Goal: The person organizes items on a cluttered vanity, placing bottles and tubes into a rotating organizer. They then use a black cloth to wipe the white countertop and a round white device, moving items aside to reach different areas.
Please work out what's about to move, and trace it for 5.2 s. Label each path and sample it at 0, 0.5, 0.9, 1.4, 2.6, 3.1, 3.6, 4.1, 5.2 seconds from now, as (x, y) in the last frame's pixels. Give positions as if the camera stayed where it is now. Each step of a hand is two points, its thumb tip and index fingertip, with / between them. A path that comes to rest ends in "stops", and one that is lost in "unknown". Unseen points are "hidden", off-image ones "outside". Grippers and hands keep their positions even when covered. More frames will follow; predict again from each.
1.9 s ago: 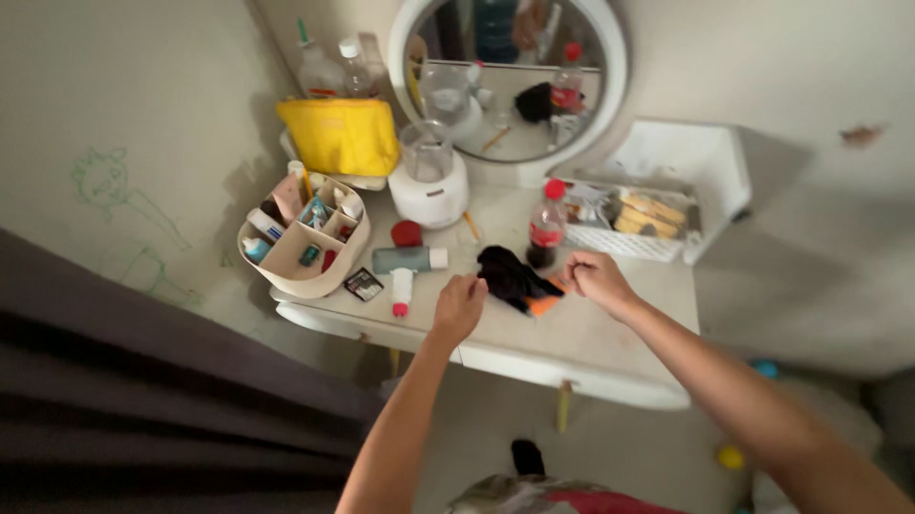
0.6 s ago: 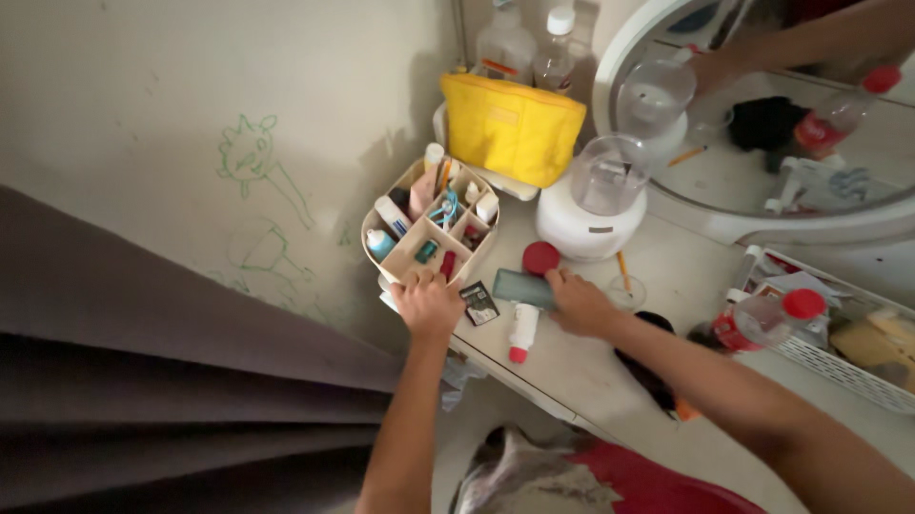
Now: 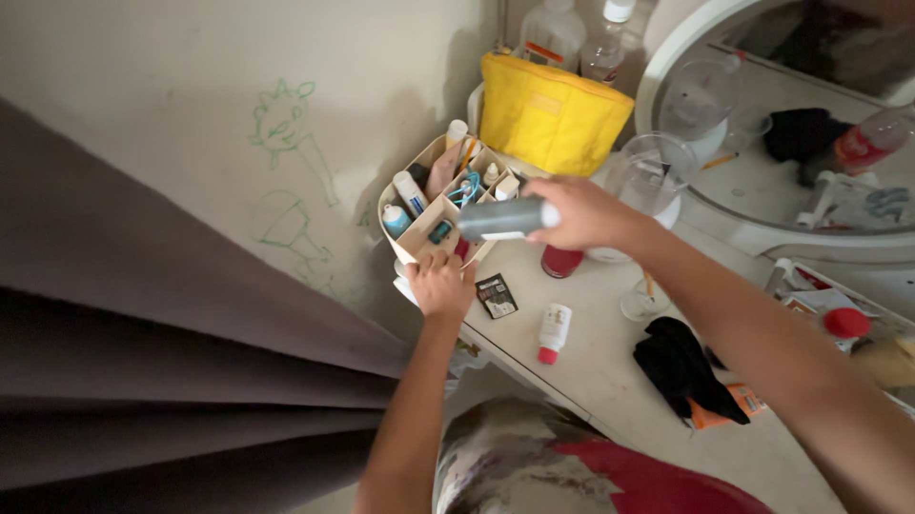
grey bottle with white cap: (508, 218) (425, 233) (412, 228) (409, 227) (418, 226) (482, 230) (472, 217) (403, 206) (413, 230)
small white bottle with red cap: (553, 333) (553, 333) (553, 333) (553, 333) (553, 333) (623, 360) (616, 327) (472, 224) (455, 231)
left hand: (474, 264)/(459, 267) (469, 278)/(453, 262) (437, 236)/(398, 216) (434, 240)/(392, 209) (435, 246)/(387, 209) (481, 259)/(468, 231) (488, 227)/(466, 198) (408, 206)/(384, 186) (431, 234)/(390, 211)
right hand: (532, 240)/(525, 198) (448, 236)/(430, 216) (430, 242)/(415, 205) (445, 242)/(434, 230) (502, 242)/(499, 237) (637, 355)/(605, 343) (626, 341)/(600, 314) (466, 244)/(469, 213) (497, 283)/(503, 275)

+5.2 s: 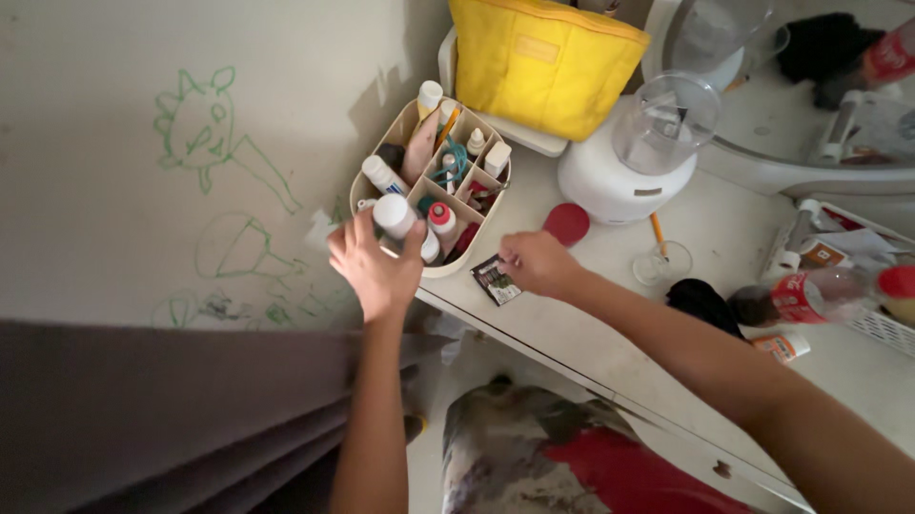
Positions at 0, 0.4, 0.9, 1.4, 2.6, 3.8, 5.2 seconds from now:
small white bottle with red cap: (443, 224) (443, 224) (443, 224) (443, 224) hidden hidden (416, 173)
dark red jar: (566, 224) (566, 224) (566, 224) hidden (460, 234) (486, 148) (448, 219)
left hand: (425, 229)/(374, 209) (423, 237)/(386, 205) (429, 236)/(401, 208) (435, 234)/(385, 188) (439, 244)/(408, 234) (471, 228)/(461, 200) (414, 170)/(401, 153)
right hand: (503, 269)/(508, 260) (499, 267)/(499, 259) (467, 264)/(456, 250) (538, 230)/(538, 206) (447, 259)/(464, 206) (483, 183)/(485, 119) (452, 241)/(447, 198)

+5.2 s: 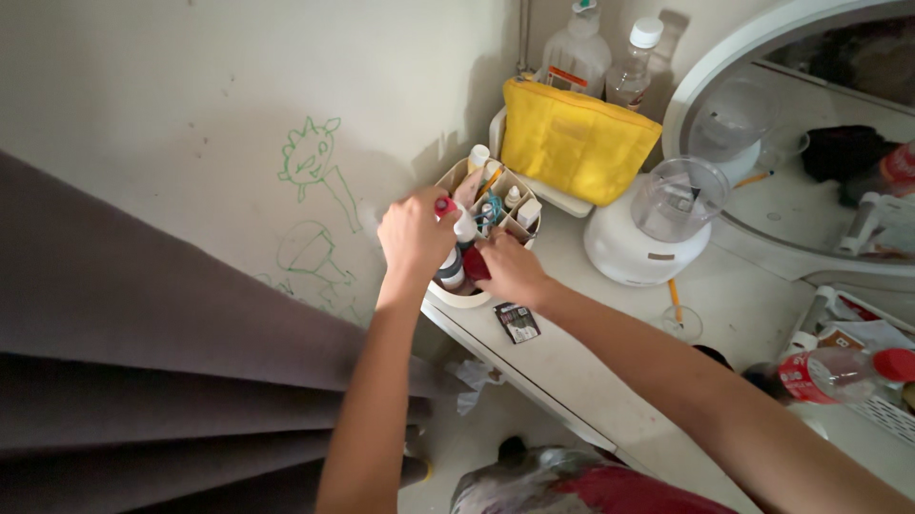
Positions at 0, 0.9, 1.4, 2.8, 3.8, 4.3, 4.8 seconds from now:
small white bottle with red cap: (456, 218) (461, 230) (474, 232) (461, 225) stops
small clear plastic cup: (679, 326) (679, 325) (679, 325) (691, 182) (683, 186) stops
cola bottle with red cap: (832, 376) (832, 376) (832, 376) (832, 376) (832, 376) (839, 371) (798, 280)
left hand: (455, 214)/(446, 199) (468, 222)/(445, 204) (518, 224)/(504, 213) (685, 253)/(691, 176) (680, 262)/(687, 179) (705, 317)/(711, 286) (699, 320)/(675, 300)
right hand: (478, 282)/(479, 245) (548, 268)/(546, 256) (670, 351)/(678, 302) (687, 197)/(717, 162) outside (821, 395)/(850, 346) (780, 294)/(824, 261)

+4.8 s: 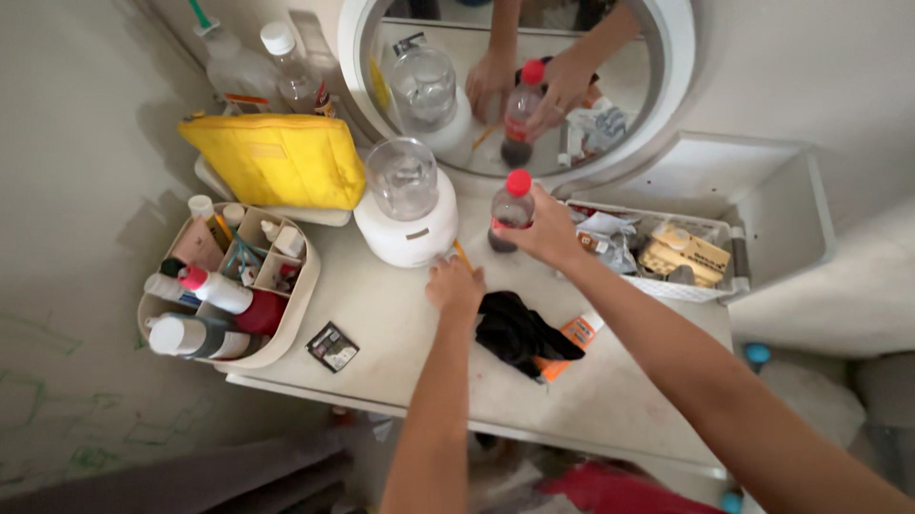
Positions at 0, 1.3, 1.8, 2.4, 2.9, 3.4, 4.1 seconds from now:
orange pencil: (463, 256) (396, 295) (207, 200) (172, 225) stops
cola bottle with red cap: (510, 213) (530, 187) stops
small black sachet: (332, 347) (332, 347) (332, 347) (332, 347) (327, 347) (310, 277) (587, 225)
left hand: (480, 273)/(457, 264) (377, 340)/(372, 332) (157, 335)/(148, 324) (124, 285)/(107, 272) (187, 274)/(179, 263) (159, 287)/(150, 275) (305, 253)/(304, 243)
right hand: (497, 233)/(518, 191) (388, 278)/(393, 290) (191, 195)/(199, 197) (156, 216)/(176, 216) (327, 360)/(328, 324) (301, 296)/(306, 281) (593, 231)/(588, 208)

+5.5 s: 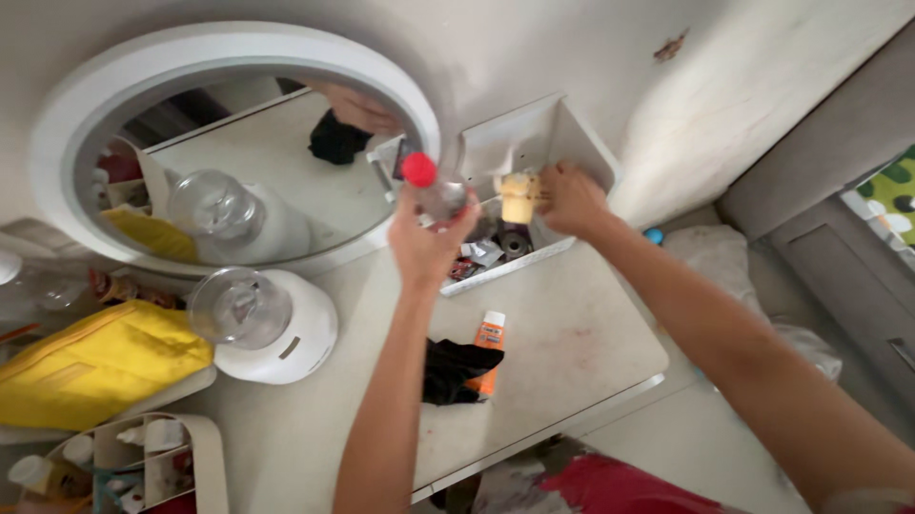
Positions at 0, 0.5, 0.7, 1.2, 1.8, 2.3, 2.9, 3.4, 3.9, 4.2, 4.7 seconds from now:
cola bottle with red cap: (436, 193) (487, 194) (476, 189) (520, 178) (506, 162) stops
orange tube with white cap: (486, 353) (486, 353) (486, 353) (486, 353) (486, 353) (486, 353) (474, 338) (261, 438) outside outside outside
black cloth: (455, 371) (455, 371) (455, 371) (455, 371) (455, 371) (455, 371) (411, 359) (407, 376) stops
tan cardboard box: (520, 197) (530, 203) (520, 205) (545, 212) (531, 199) stops
left hand: (475, 203)/(439, 183) (513, 207)/(475, 178) (502, 201)/(463, 172) (526, 215)/(488, 177) (456, 249)/(435, 228) (450, 310)/(408, 270) (408, 389)/(386, 361) outside outside outside outside
right hand: (543, 209)/(545, 180) (544, 221)/(548, 187) (536, 222)/(538, 187) (544, 233)/(554, 196) (514, 257)/(521, 244) (506, 245)/(521, 238) (500, 321)/(479, 324) (278, 447)/(279, 426) outside/(60, 499) outside outside/(15, 508)

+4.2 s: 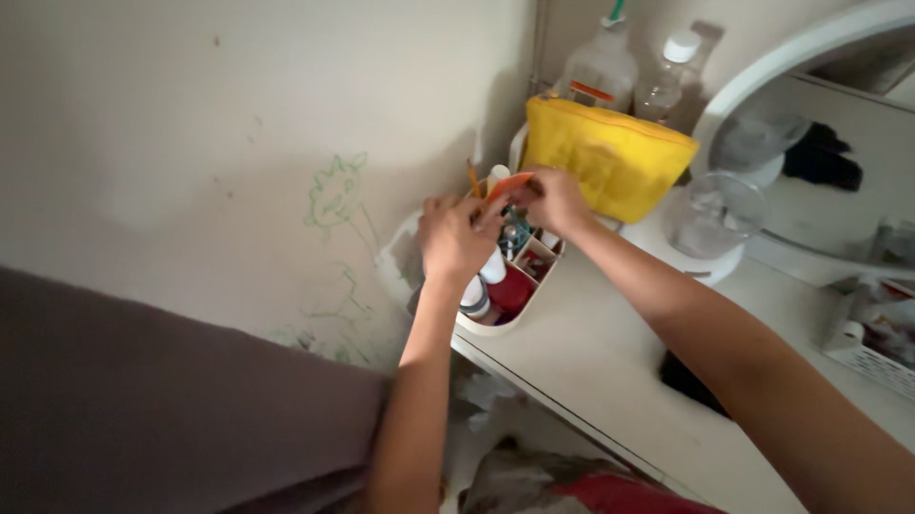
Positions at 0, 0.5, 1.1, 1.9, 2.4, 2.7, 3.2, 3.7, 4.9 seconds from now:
small clear plastic cup: (722, 208) (722, 208) (722, 208) (722, 208) (722, 208) (722, 208) (722, 208) (722, 208) outside
orange tube with white cap: (508, 188) (505, 205) (518, 208) stops
black cloth: (691, 385) (691, 385) (705, 363) (738, 356) (714, 373) (729, 327) (742, 332) (735, 375) (735, 375)
clear plastic container: (716, 217) (716, 217) (716, 217) (716, 217) (716, 217) (716, 217) (716, 217) (716, 217) outside
left hand: (494, 217)/(485, 205) (491, 209)/(479, 205) (462, 249)/(454, 235) (585, 366)/(574, 348) (641, 371)/(604, 339) (646, 370)/(607, 338) (650, 371)/(611, 339) (647, 372)/(610, 341) (760, 270)/(692, 213)
right hand: (513, 194)/(510, 183) (514, 204)/(513, 187) (711, 391)/(695, 357) (723, 371)/(733, 341) (711, 391)/(707, 364) (710, 340)/(730, 309) (712, 344)/(726, 308) (760, 280)/(789, 242) outside

